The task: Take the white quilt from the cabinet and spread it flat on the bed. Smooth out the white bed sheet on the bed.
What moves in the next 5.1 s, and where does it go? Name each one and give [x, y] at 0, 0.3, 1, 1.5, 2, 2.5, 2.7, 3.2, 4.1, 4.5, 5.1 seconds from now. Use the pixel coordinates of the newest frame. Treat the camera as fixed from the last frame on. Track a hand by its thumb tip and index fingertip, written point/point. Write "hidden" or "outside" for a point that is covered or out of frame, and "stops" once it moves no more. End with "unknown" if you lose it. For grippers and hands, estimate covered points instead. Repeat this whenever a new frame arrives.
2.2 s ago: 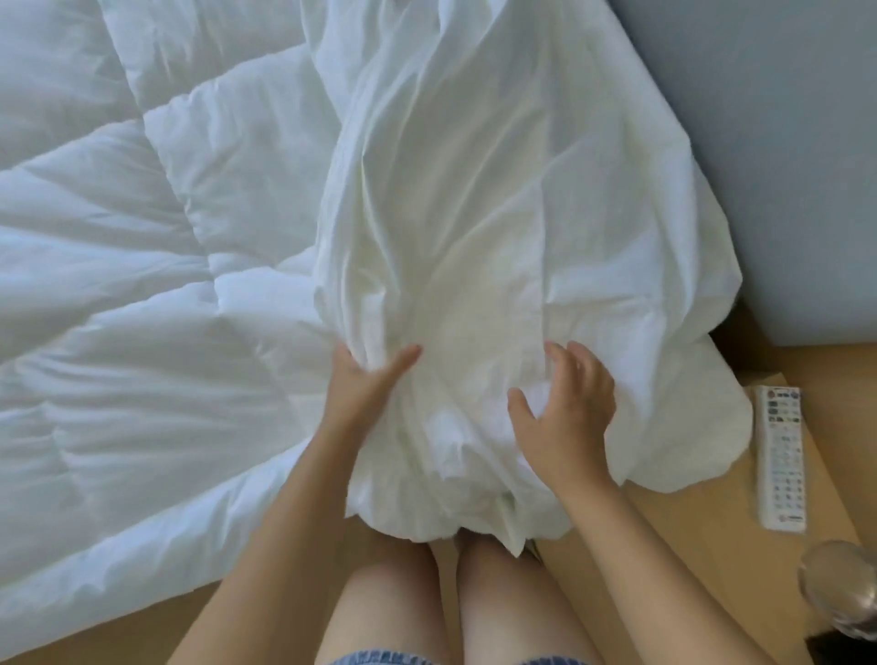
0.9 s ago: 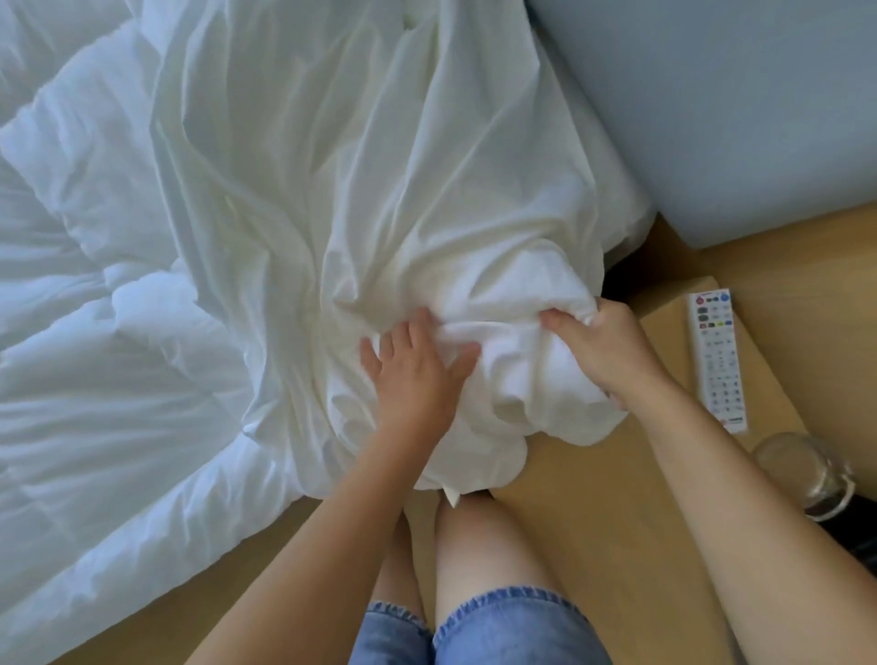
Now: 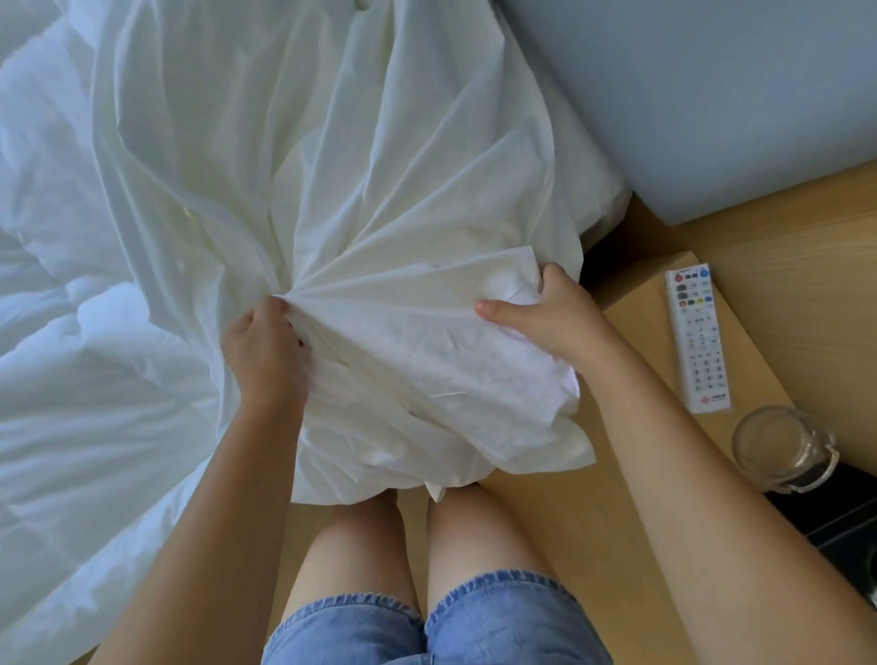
white bed sheet: [349, 213] [350, 212] [342, 182] [358, 167] [364, 207] [386, 196] [381, 229] [364, 260] hidden hidden hidden
left hand: [282, 313]/[280, 330] [370, 275]/[358, 250] [373, 107]/[358, 119] [430, 206]/[388, 211] [334, 336]/[200, 324] [423, 364]/[416, 334] [334, 380]/[319, 338] [265, 433]/[209, 429] outside outside outside
right hand: [473, 299]/[524, 277] [504, 238]/[496, 264] [476, 166]/[488, 196] [547, 268]/[535, 264] [493, 319]/[529, 306] [427, 340]/[433, 329] [470, 342]/[476, 317] [500, 336]/[534, 309] outside outside outside

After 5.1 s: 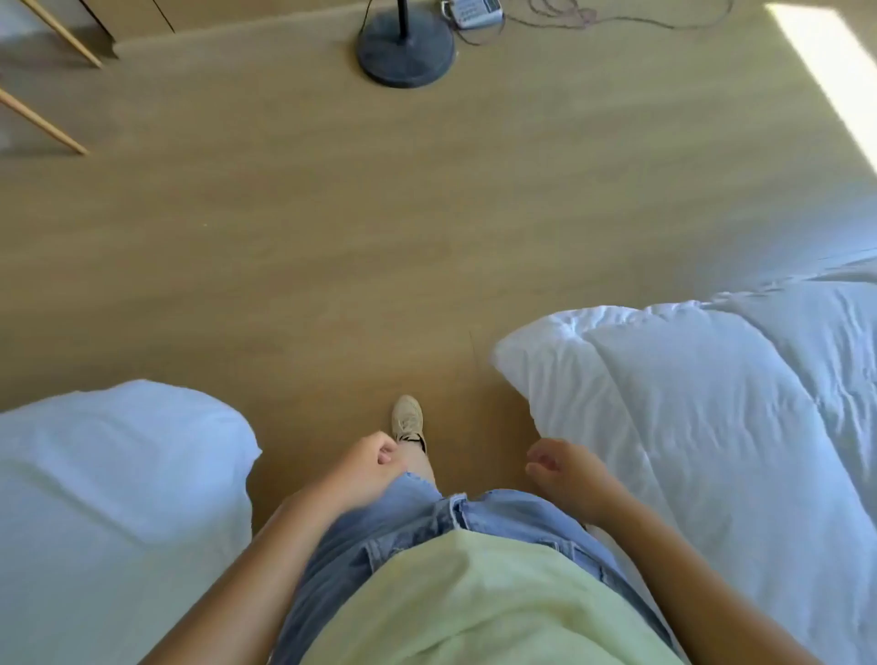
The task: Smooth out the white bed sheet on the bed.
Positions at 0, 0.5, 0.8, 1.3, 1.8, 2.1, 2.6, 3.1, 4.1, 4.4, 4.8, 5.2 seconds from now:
left hand: [403, 458]/[399, 451] [488, 159]/[477, 166] [636, 34]/[627, 41] outside outside outside outside outside outside outside outside outside
right hand: [531, 464]/[527, 465] [586, 193]/[583, 200] [690, 83]/[684, 96] outside outside outside outside outside outside outside outside outside

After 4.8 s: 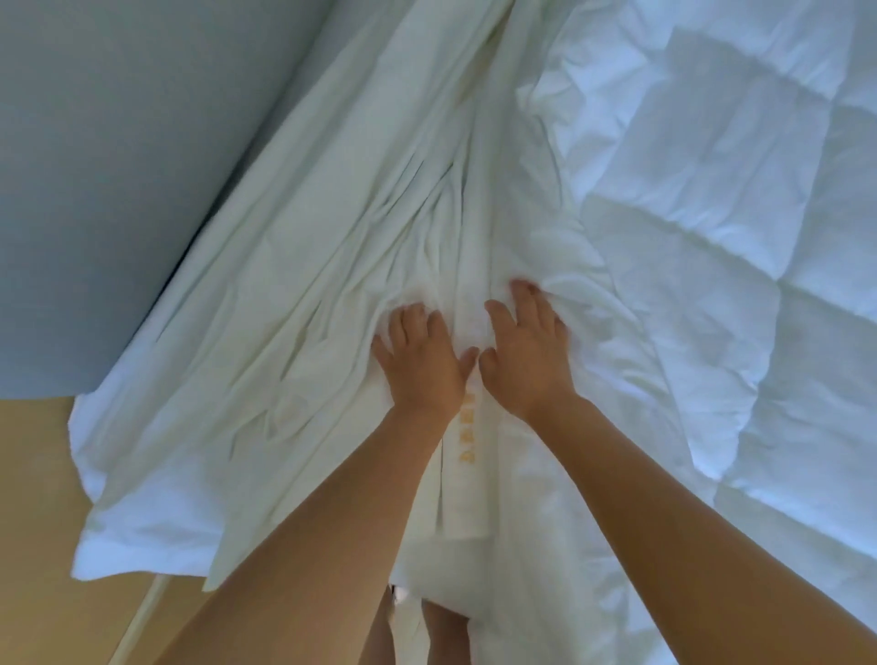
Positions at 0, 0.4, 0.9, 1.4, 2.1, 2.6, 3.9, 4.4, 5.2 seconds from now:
white bed sheet: [356, 261] [374, 251] [429, 149] [478, 51] [503, 12] [465, 94] [490, 114] [492, 125] [486, 127]
left hand: [466, 344]/[434, 319] [369, 309]/[362, 327] [401, 109]/[412, 109] [498, 8]/[477, 11] outside [563, 88]/[582, 94] [506, 147]/[483, 183] [566, 246]/[540, 237] [683, 181]/[663, 211]
right hand: [487, 343]/[491, 298] [460, 156]/[477, 183] [482, 75]/[494, 21] [445, 128]/[420, 106] outside [534, 57]/[527, 105] [498, 255]/[510, 253] [627, 136]/[611, 139] [738, 67]/[644, 95]

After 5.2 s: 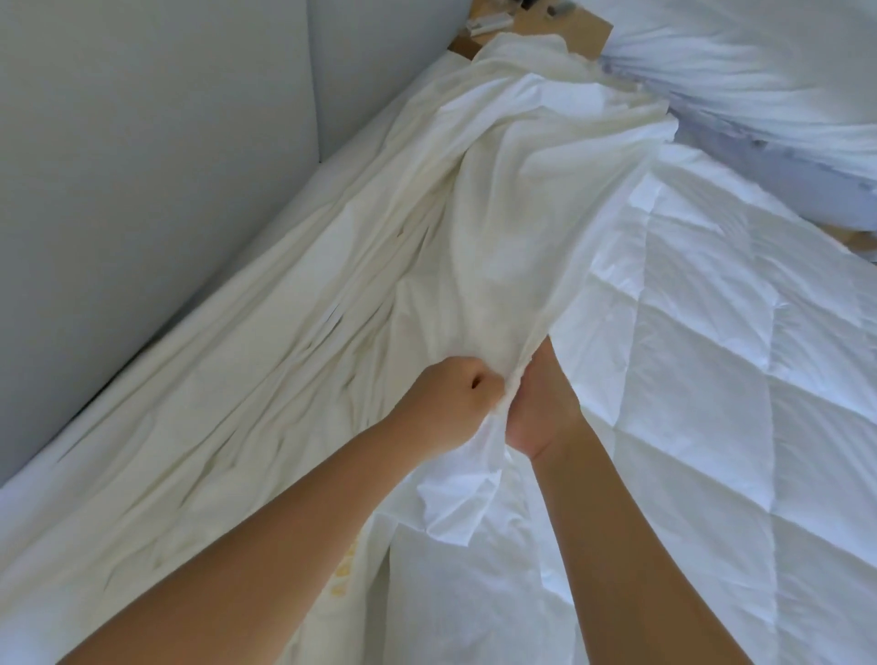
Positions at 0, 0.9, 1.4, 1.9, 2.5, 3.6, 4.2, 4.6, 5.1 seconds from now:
white bed sheet: [397, 295] [397, 306] [381, 307] [369, 313] [359, 339] [365, 339] [361, 365] [331, 388] [303, 359]
left hand: [490, 373]/[471, 395] [497, 369]/[467, 399] [476, 366]/[487, 376] [456, 340]/[429, 372] [494, 324]/[470, 361] [426, 364]/[405, 407] [378, 448]/[319, 400] [228, 358]/[204, 392] [309, 370]/[284, 351]
right hand: [518, 312]/[468, 319] [482, 357]/[456, 362] [477, 354]/[456, 364] [443, 409]/[431, 409] [452, 423]/[425, 414] [429, 395]/[413, 406] [458, 433]/[447, 437] [417, 388]/[394, 393] [377, 366]/[354, 362]

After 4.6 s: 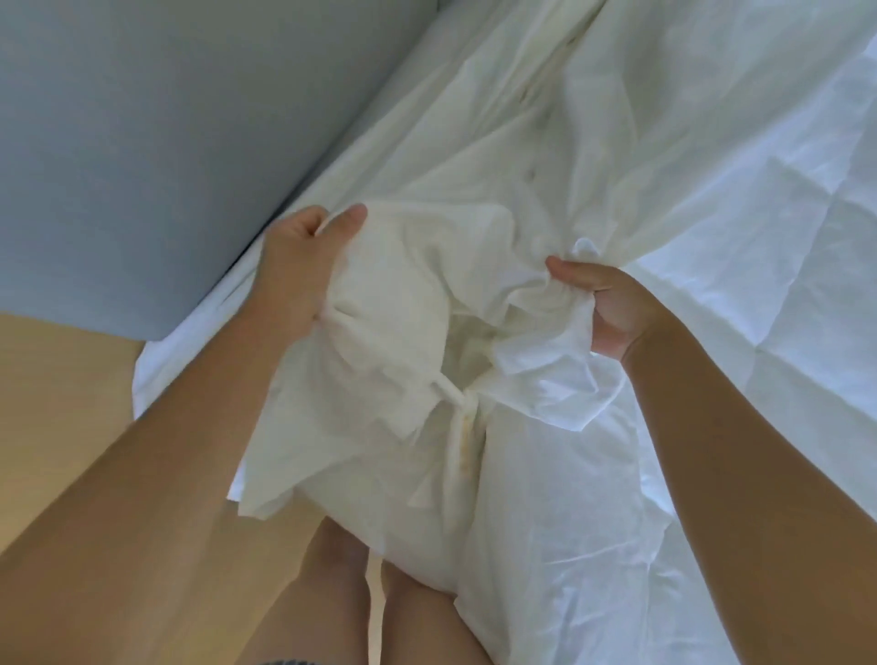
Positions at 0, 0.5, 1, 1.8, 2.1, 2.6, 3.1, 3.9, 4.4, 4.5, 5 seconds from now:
white bed sheet: [452, 254] [422, 227] [479, 188] [488, 176] [484, 164] [478, 145] [483, 180] [513, 190] [529, 208] [526, 209] [524, 193]
left hand: [355, 213]/[336, 244] [427, 239]/[402, 221] [545, 230]/[511, 257] [534, 198]/[537, 211] [540, 183]/[517, 227] [613, 147]/[630, 166] [545, 217]/[495, 253] [550, 238]/[538, 244] [586, 243]/[547, 286] [572, 253]/[522, 279] [651, 218]/[654, 235]
right hand: [541, 264]/[515, 268] [499, 237]/[475, 231] [499, 289]/[487, 268] [499, 235]/[485, 230] [531, 219]/[508, 216] [490, 232]/[482, 214] [538, 221]/[517, 231] [566, 257]/[539, 261] [597, 284]/[579, 276] [592, 285]/[572, 281] [551, 293]/[536, 270]

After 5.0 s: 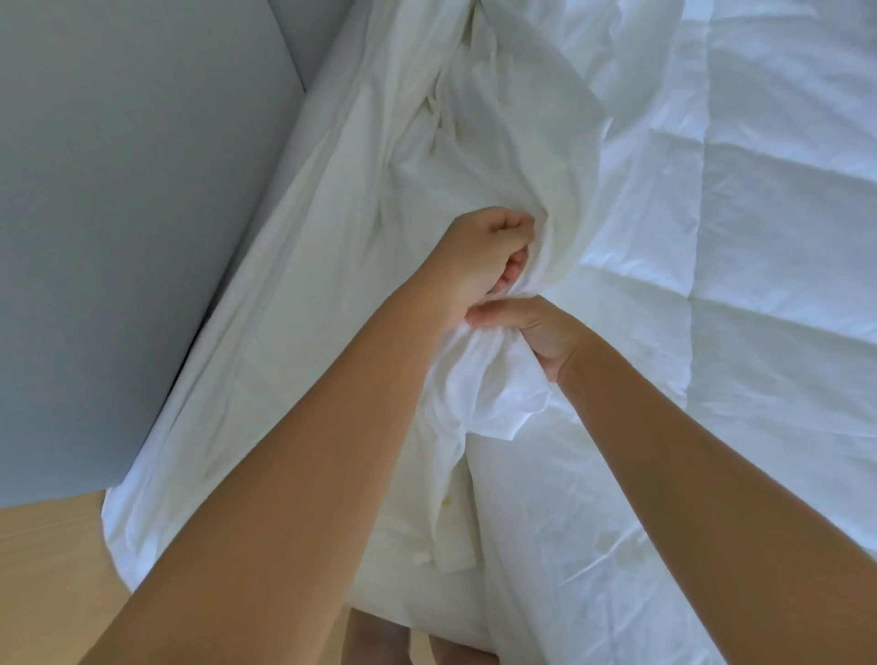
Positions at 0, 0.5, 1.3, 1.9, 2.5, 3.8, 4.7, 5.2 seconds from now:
white bed sheet: [404, 240] [410, 253] [404, 259] [394, 255] [386, 270] [358, 239] [362, 238] [332, 226]
left hand: [524, 227]/[531, 241] [447, 241]/[451, 266] [433, 287]/[436, 303] [447, 271]/[450, 290] [426, 287]/[417, 331] [453, 208]/[460, 227] [397, 263]/[400, 284] [447, 185]/[449, 191]
right hand: [461, 321]/[444, 303] [461, 329]/[438, 318] [464, 306]/[438, 306] [433, 302]/[430, 280] [433, 302]/[416, 306] [425, 273]/[409, 263] [429, 310]/[398, 293] [394, 281]/[394, 294]

